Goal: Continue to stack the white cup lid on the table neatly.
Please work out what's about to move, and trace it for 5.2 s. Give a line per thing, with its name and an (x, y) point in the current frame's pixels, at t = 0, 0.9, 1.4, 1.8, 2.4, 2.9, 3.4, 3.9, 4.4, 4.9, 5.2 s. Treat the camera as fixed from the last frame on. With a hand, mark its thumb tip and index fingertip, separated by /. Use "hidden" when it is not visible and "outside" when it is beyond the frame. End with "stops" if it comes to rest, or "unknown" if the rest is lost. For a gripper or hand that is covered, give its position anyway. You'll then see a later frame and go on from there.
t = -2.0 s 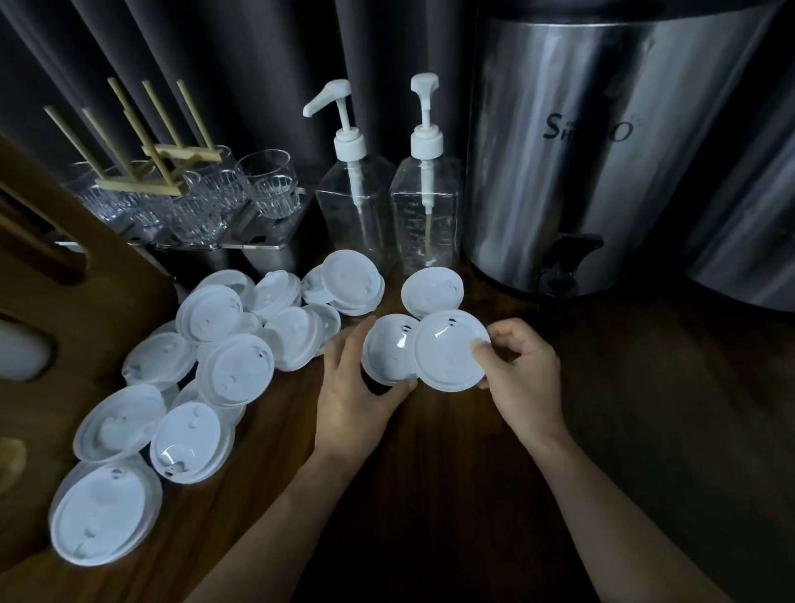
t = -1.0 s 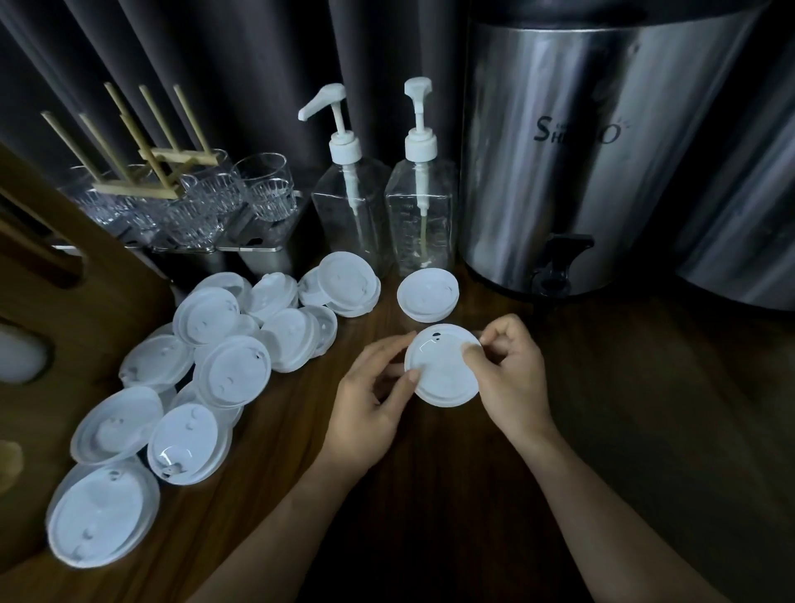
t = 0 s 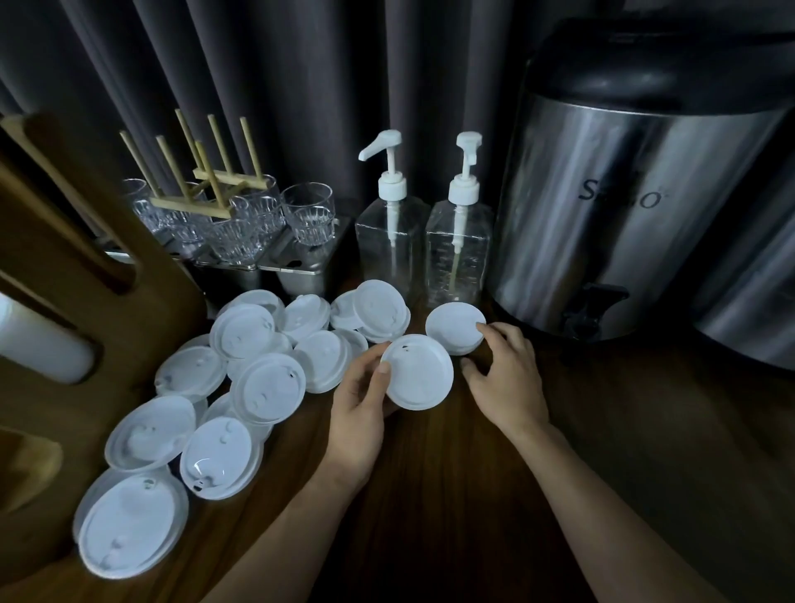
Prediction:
stack of white cup lids: (416, 372) (411, 365) (419, 372) (428, 377) (440, 384) (413, 356) (411, 355) (417, 361) (422, 368) (423, 365) (426, 361)
white cup lid: (455, 326) (478, 346) (441, 384) (441, 381) (440, 384) (412, 357) (410, 355) hidden hidden hidden hidden
white cup lid: hidden (460, 332) (460, 332) (460, 332) (460, 332) (460, 332) (474, 337) (461, 345) (436, 361) stops
left hand: (382, 364)/(391, 348) (385, 358)/(389, 342) (391, 366)/(399, 341) (400, 367)/(410, 350) (410, 397)/(415, 356) (389, 372)/(391, 340) (392, 370)/(385, 336) (407, 374)/(394, 335) (398, 370)/(405, 339) (418, 387)/(405, 342) (394, 369)/(399, 337)
right hand: (467, 357)/(481, 321) (493, 348)/(501, 332) (450, 368)/(452, 349) (447, 366)/(450, 340) (457, 360)/(456, 348) (492, 354)/(492, 334) (482, 368)/(483, 361) (441, 368)/(456, 371) (433, 409)/(419, 361) (416, 405)/(436, 360) (430, 384)/(451, 355)

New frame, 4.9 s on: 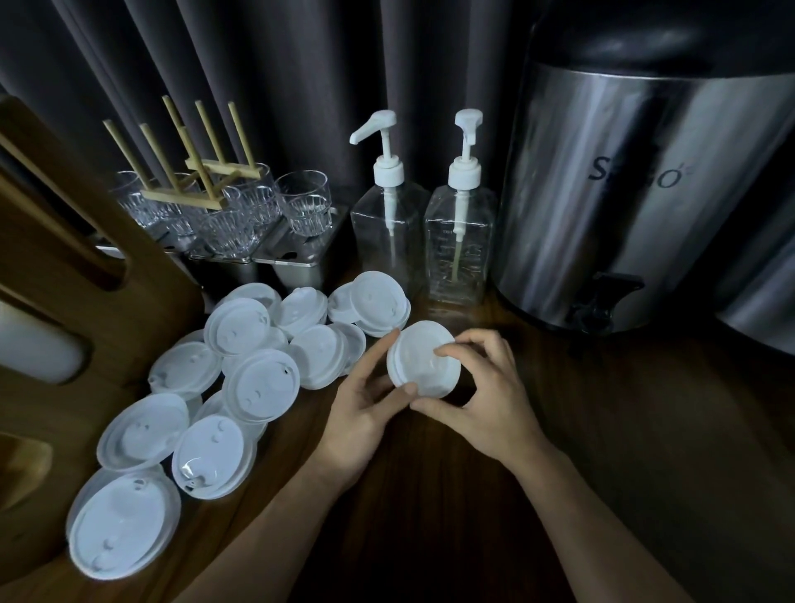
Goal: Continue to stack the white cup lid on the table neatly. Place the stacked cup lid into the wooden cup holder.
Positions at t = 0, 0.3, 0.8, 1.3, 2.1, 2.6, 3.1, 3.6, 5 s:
stack of white cup lids: (421, 361) (423, 356) (428, 363) (429, 373) (429, 377) (435, 376) (427, 358) (310, 403) (34, 451)
white cup lid: (426, 358) (425, 356) (431, 363) (431, 374) hidden hidden hidden hidden hidden
left hand: (415, 384)/(402, 337) (391, 365)/(396, 331) (396, 367)/(404, 337) (390, 363)/(402, 349) (392, 360)/(400, 356) (396, 364)/(409, 350) (373, 356)/(385, 336) (196, 416)/(226, 387) outside
right hand: (413, 403)/(435, 355) (428, 381)/(450, 349) (459, 353)/(456, 331) (451, 374)/(462, 363) (441, 366)/(451, 351) (445, 367)/(446, 342) (438, 362)/(439, 327) (296, 434)/(302, 374) outside

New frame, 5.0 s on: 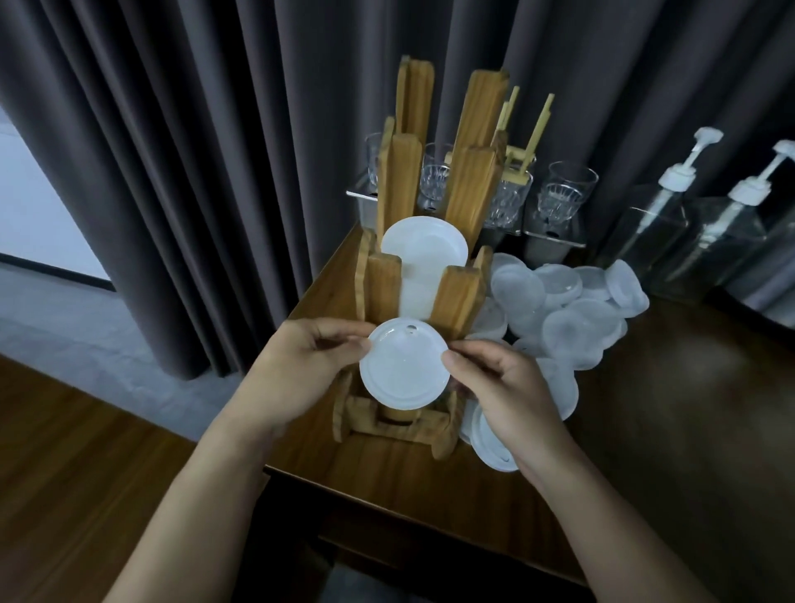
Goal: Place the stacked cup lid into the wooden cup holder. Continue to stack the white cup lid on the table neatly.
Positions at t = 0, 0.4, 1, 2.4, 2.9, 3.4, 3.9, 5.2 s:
stack of white cup lids: (405, 363) (403, 381) (401, 388) (367, 376) stops
stack of white cup lids: (497, 441) (497, 441) (497, 441) (497, 441) (497, 441) (507, 430) (562, 427) (576, 408)
white cup lid: (553, 389) (553, 389) (553, 389) (553, 389) (553, 389) (549, 389) (596, 390) (613, 435)
left hand: (367, 340)/(382, 330) (373, 354)/(380, 347) (371, 362)/(378, 358) (543, 364)/(534, 351) (571, 458)/(538, 376) (547, 456)/(500, 380) (608, 462)/(554, 386) (569, 390)/(573, 376)
right hand: (446, 354)/(443, 345) (438, 367)/(436, 360) (433, 375)/(432, 364) (578, 358)/(584, 352) (588, 415)/(586, 385) (549, 433)/(555, 365) (586, 417)/(600, 370) (628, 415)/(620, 388)

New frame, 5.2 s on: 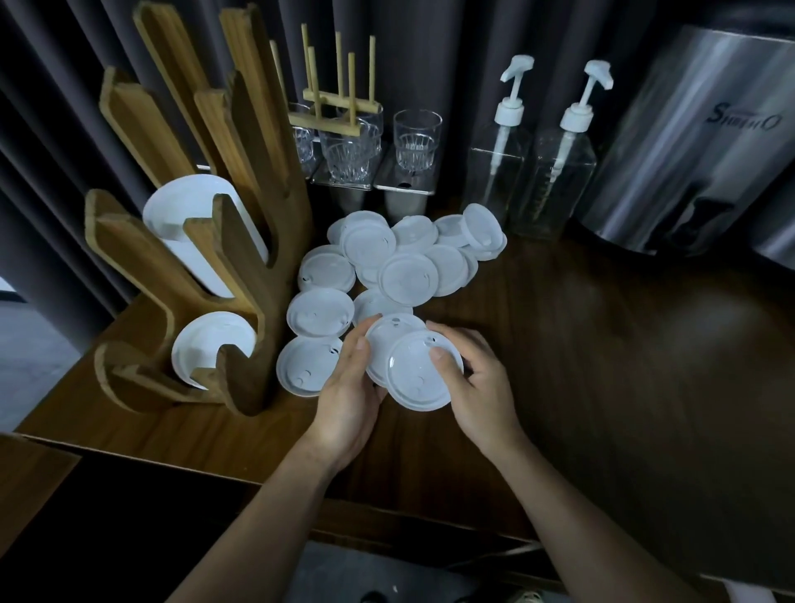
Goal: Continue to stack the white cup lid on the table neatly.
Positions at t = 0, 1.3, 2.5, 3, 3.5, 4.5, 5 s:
stack of white cup lids: (395, 349) (424, 362) (397, 339) (407, 346) (421, 355) (434, 363) (455, 345)
white cup lid: (424, 369) (424, 363) (397, 339) hidden hidden hidden hidden
white cup lid: (409, 279) (409, 279) (442, 289) (419, 352) (421, 355) (434, 364) (455, 346)
left hand: (373, 332)/(392, 319) (391, 349)/(408, 327) (379, 342)/(380, 314) (398, 351)/(389, 319) (395, 358)/(400, 325) (401, 351)/(415, 331) (421, 365)/(424, 333)
right hand: (436, 349)/(429, 324) (427, 339)/(433, 337) (483, 303)/(465, 296) (435, 352)/(449, 340) (447, 340)/(442, 310) (455, 344)/(451, 327) (472, 337)/(475, 319)

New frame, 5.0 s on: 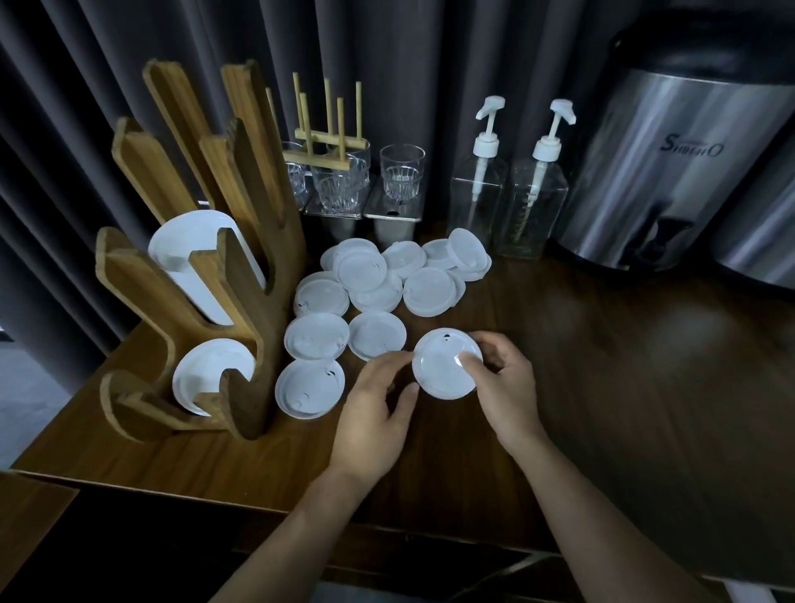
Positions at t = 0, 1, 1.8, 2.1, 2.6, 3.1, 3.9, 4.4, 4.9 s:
white cup lid: (376, 336) (419, 338) (444, 356) (443, 359) (455, 355) (445, 359) (450, 366) stops
left hand: (415, 383)/(417, 352) (439, 396)/(439, 339) (418, 361)/(414, 339) (412, 355)/(408, 347) (439, 378)/(430, 329) (410, 353)/(416, 338) (415, 358)/(424, 338) (411, 352)/(424, 339) (419, 364)/(420, 336)
right hand: (463, 355)/(465, 337) (454, 361)/(468, 329) (462, 360)/(468, 334) (465, 356)/(474, 328) (469, 350)/(470, 332) (452, 376)/(459, 318) (473, 353)/(480, 340) (465, 348)/(467, 336) (465, 362)/(469, 332)

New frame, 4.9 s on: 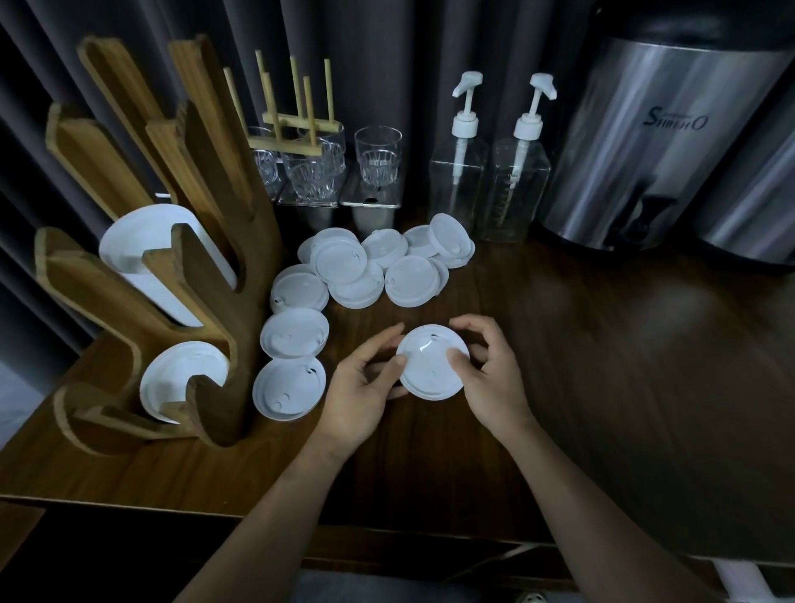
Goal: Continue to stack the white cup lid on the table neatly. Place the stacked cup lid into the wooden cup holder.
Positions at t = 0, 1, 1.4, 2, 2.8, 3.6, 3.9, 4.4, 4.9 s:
stack of white cup lids: (432, 362) (419, 350) (421, 345) (434, 348) (432, 362) (425, 352) (394, 349) (271, 344) (131, 349)
white cup lid: (294, 334) (292, 326) (311, 326) (402, 345) (432, 363) (425, 353) hidden hidden hidden
left hand: (402, 358)/(402, 328) (328, 350)/(330, 323) (316, 350)/(328, 325) (409, 343)/(388, 315) (402, 353)/(406, 332) (393, 337)/(399, 309) (353, 328)/(366, 300) (203, 322)/(229, 300) (42, 330)/(81, 313)
right hand: (450, 353)/(453, 322) (435, 347)/(438, 323) (434, 349)/(444, 317) (421, 370)/(439, 335) (460, 366)/(461, 339) (446, 344)/(445, 322) (411, 333)/(409, 306) (293, 324)/(301, 296) (191, 324)/(193, 308)

